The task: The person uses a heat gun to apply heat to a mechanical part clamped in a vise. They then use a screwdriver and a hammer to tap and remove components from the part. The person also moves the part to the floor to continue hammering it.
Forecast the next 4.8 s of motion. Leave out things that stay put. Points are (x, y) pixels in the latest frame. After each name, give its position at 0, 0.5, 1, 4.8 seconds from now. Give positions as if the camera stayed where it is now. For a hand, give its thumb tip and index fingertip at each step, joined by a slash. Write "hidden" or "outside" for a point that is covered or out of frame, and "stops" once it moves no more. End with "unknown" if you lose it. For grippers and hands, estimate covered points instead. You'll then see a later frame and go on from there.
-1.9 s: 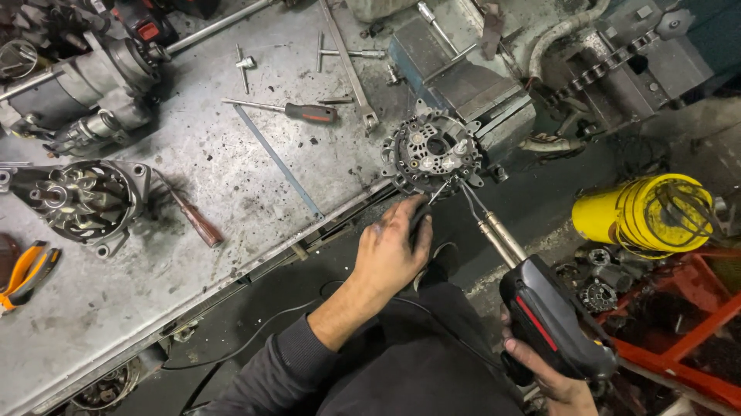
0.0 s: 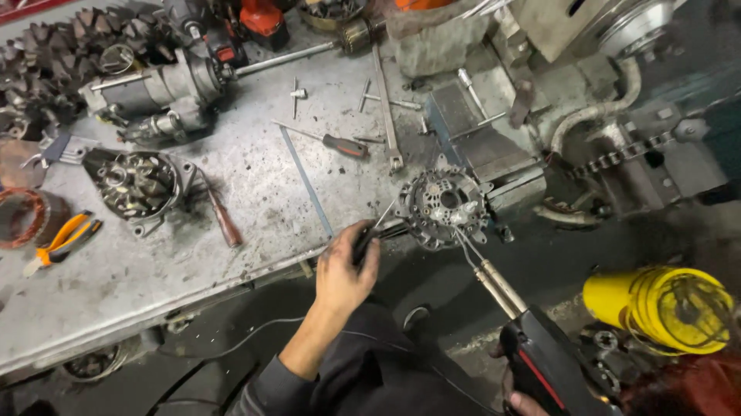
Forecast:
thin black-handled screwdriver: (367, 237) (355, 194) (356, 195) (402, 198)
left hand: (374, 242)/(368, 222) (360, 203)/(362, 180) (356, 204)/(366, 187) (392, 200)/(402, 187)

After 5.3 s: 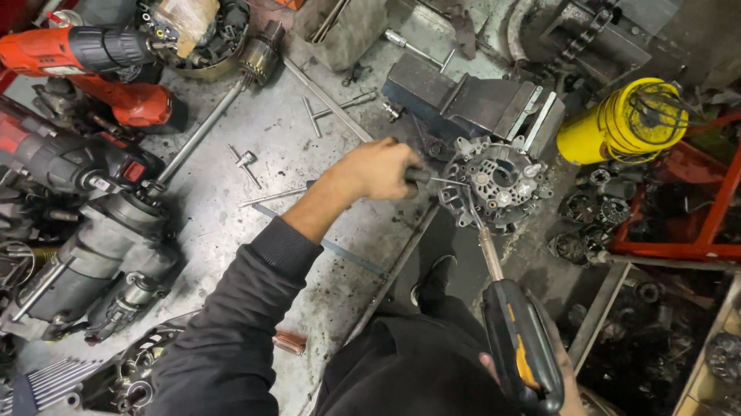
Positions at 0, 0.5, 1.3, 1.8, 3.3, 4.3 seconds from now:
black soldering gun: (518, 337) (528, 335) (529, 346) (529, 354) (525, 365) (523, 363)
thin black-handled screwdriver: (418, 174) (413, 171) (426, 188) (446, 184) (406, 214) (397, 220)
left hand: (412, 194)/(419, 176) (405, 175)/(410, 159) (415, 193)/(428, 169) (426, 183)/(444, 161) (398, 227)/(399, 201) (409, 234)/(403, 216)
right hand: (516, 353)/(522, 314) (484, 359)/(502, 333) unknown

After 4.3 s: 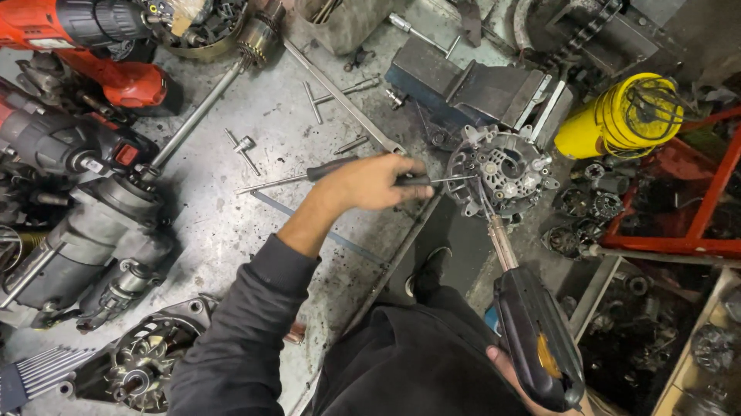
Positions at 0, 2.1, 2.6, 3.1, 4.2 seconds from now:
black soldering gun: (534, 328) (524, 346) hidden hidden (276, 326)
thin black-handled screwdriver: (417, 181) hidden (464, 146) (363, 177) outside
left hand: (429, 194)/(422, 180) (488, 141)/(493, 130) (444, 155)/(463, 129) (368, 195)/(367, 171) outside
right hand: (487, 352)/(506, 323) (477, 371)/(508, 347) unknown

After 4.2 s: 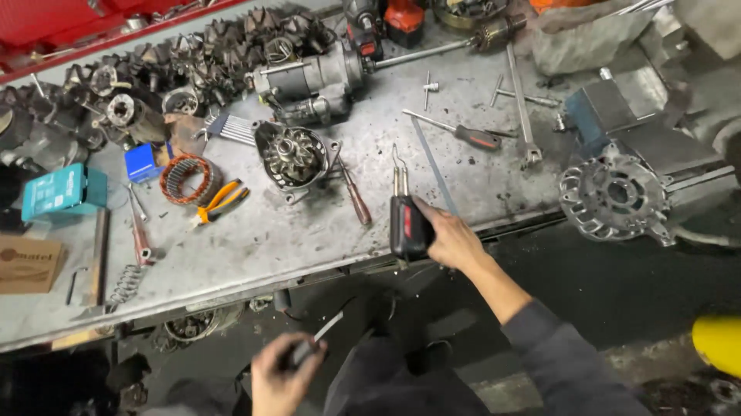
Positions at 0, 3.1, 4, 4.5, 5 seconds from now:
black soldering gun: (409, 225) hidden hidden hidden (421, 214)
thin black-handled screwdriver: (304, 349) (507, 270) (512, 269) (558, 351) (586, 348)
horseshoe-shaped metal rectifier plate: (710, 249) (710, 249) (494, 254) (528, 308) (546, 289)
right hand: (433, 243)/(417, 194) (505, 266)/(506, 267) (510, 270)/(511, 273) (559, 339)/(558, 337) (578, 324)/(569, 315)

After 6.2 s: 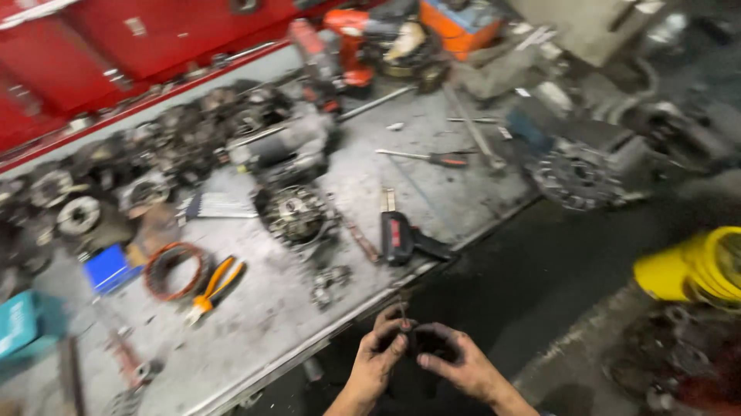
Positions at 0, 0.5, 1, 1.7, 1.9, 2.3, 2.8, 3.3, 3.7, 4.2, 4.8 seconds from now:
thin black-handled screwdriver: (410, 336) (606, 292) (656, 255) (678, 240) (678, 245) (683, 246) (683, 256) (675, 247) (675, 243) (677, 248) (669, 250)
left hand: (402, 339)/(408, 325) (597, 271)/(593, 263) (590, 218)/(582, 212) (593, 213)/(588, 195) (564, 210)/(558, 192) (586, 222)/(584, 201) (583, 222)/(580, 197) (575, 206)/(568, 186) (579, 194)/(578, 187) (573, 202)/(572, 200) (592, 218)/(588, 209)
right hand: (420, 361)/(415, 335) (605, 308)/(597, 286) (658, 264)/(645, 257) (671, 243)/(662, 224) (668, 250)/(659, 229) (673, 251)/(667, 240) (678, 263)/(672, 252) (670, 254)/(664, 242) (670, 251)/(662, 239) (670, 254)/(664, 243) (663, 256)/(656, 246)

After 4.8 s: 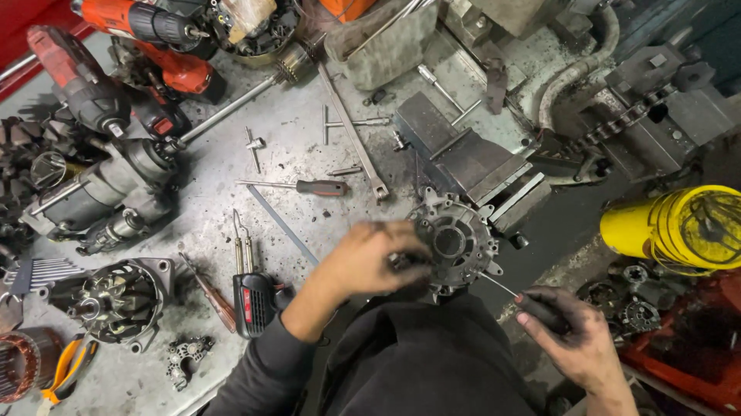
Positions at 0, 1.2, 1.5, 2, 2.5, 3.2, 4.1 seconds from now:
thin black-handled screwdriver: (537, 310) (524, 311) (527, 311) (541, 304) (513, 315) (275, 211) (167, 264)
long screwdriver with black and red handle: (315, 187) (315, 187) (315, 187) (315, 187) (315, 187) (315, 187) (185, 192)
left hand: (422, 270)/(425, 252) (422, 270)/(435, 252) (419, 277)/(436, 253) (413, 264)/(442, 246) (390, 258)/(384, 211) (260, 380)/(252, 367) outside/(85, 413)
right hand: (523, 319)/(526, 297) (510, 323)/(511, 300) (513, 323)/(516, 299) (526, 310)/(529, 297) (500, 320)/(490, 306) (264, 228)/(281, 187) (161, 225)/(184, 200)

